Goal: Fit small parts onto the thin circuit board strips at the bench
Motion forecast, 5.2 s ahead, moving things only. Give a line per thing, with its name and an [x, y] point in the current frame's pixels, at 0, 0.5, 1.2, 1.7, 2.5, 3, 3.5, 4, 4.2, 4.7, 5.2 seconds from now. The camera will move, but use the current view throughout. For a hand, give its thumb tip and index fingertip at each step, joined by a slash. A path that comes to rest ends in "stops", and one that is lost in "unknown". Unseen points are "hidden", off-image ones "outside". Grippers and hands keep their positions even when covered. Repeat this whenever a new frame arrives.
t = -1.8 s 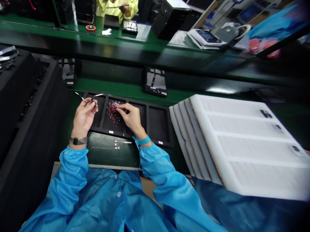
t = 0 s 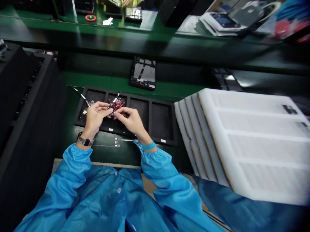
thin circuit board strip: [114, 101] [115, 100] [116, 103] [114, 94] [133, 71] [173, 47] stops
thin circuit board strip: [125, 140] [125, 140] [125, 140] [125, 140] [125, 140] [124, 140] [124, 140] [124, 139] [123, 140] [126, 145] [121, 129]
left hand: [115, 110]/[109, 107] [116, 110]/[108, 108] [115, 111]/[108, 108] [107, 102]/[103, 97] [121, 78]/[124, 78] [115, 145]/[115, 138] [116, 142]/[115, 136] [119, 144]/[115, 140] [117, 144]/[114, 142] [119, 143]/[116, 144] [119, 119]/[118, 112]
right hand: [113, 113]/[114, 117] [113, 114]/[114, 116] [113, 115]/[114, 117] [125, 111]/[128, 116] [153, 101]/[145, 103] [146, 102]/[141, 103] [148, 99]/[145, 104] [144, 103]/[142, 105] [143, 103]/[142, 105] [148, 103]/[145, 105] [146, 109]/[142, 113]

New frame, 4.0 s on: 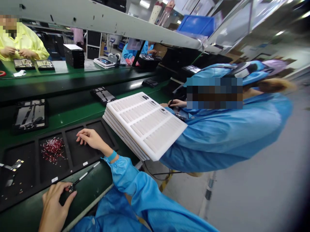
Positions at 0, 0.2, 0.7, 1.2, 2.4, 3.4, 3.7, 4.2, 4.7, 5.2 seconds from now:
thin circuit board strip: [83, 176] [83, 177] [85, 182] [63, 175] [75, 181] [72, 182] [74, 181] [18, 145] [14, 148] [23, 149]
left hand: [74, 190]/[71, 186] [73, 190]/[71, 189] [70, 191]/[68, 194] [43, 175]/[44, 164] [69, 165]/[71, 164] [67, 166]/[69, 165] [67, 167]/[67, 166] outside outside [10, 161]/[2, 158]
right hand: [77, 135]/[77, 137] [76, 135]/[77, 137] [77, 136]/[78, 137] [75, 143]/[77, 146] [68, 169]/[76, 171] [66, 171]/[71, 170] [66, 169]/[69, 168] [61, 153]/[60, 149] [54, 152]/[55, 154] [49, 155]/[48, 155]

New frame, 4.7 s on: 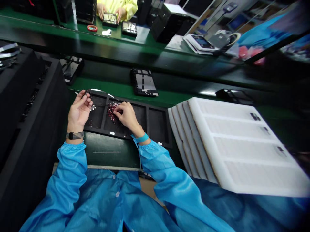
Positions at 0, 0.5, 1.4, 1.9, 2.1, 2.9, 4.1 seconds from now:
thin circuit board strip: [96, 91] [101, 95] [120, 102] [122, 102] [122, 103] [125, 105] [120, 71]
left hand: [87, 94]/[85, 92] [98, 99]/[94, 94] [119, 109]/[114, 105] [120, 111]/[115, 109] [121, 112]/[115, 109] [123, 114]/[116, 111] [116, 81]/[118, 81]
right hand: [114, 111]/[114, 112] [117, 111]/[115, 111] [119, 115]/[118, 116] [120, 116]/[120, 118] [120, 116]/[119, 118] [121, 117]/[120, 118] [135, 106]/[134, 110]

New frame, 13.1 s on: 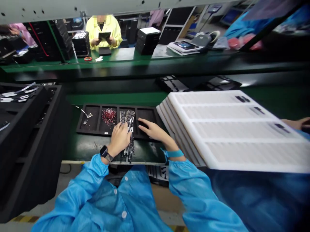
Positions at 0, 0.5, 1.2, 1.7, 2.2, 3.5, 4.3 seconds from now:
thin circuit board strip: [84, 112] [83, 110] [97, 71] [138, 74] [167, 76] [148, 82] [148, 82]
large bundle of circuit board strips: [128, 134] [128, 136] [128, 136] [128, 136] [128, 136] [132, 127] [136, 130]
small bunch of circuit board strips: hidden hidden hidden hidden hidden [93, 114] [101, 148]
left hand: [130, 132]/[128, 124] [88, 117]/[87, 117] [95, 77]/[95, 79] unknown
right hand: [138, 127]/[135, 121] [140, 111]/[136, 112] [147, 110]/[143, 111] [148, 110]/[144, 110] [149, 110]/[145, 110] [137, 139]/[132, 134] [174, 137]/[168, 130]

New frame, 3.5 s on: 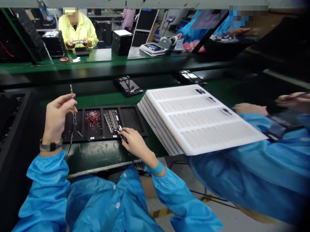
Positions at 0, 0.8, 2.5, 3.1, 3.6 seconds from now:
small bunch of circuit board strips: [74, 121] [89, 155] [87, 153] [83, 156] [81, 157]
small black piece: [199, 92] [199, 92] [198, 86] [174, 102] [146, 123]
left hand: [76, 101]/[75, 96] [103, 155]/[106, 150] [87, 151]/[87, 152] [83, 153]/[84, 153] [102, 148]/[101, 145]
right hand: [124, 139]/[119, 134] [156, 133]/[150, 126] [198, 89]/[195, 89] unknown

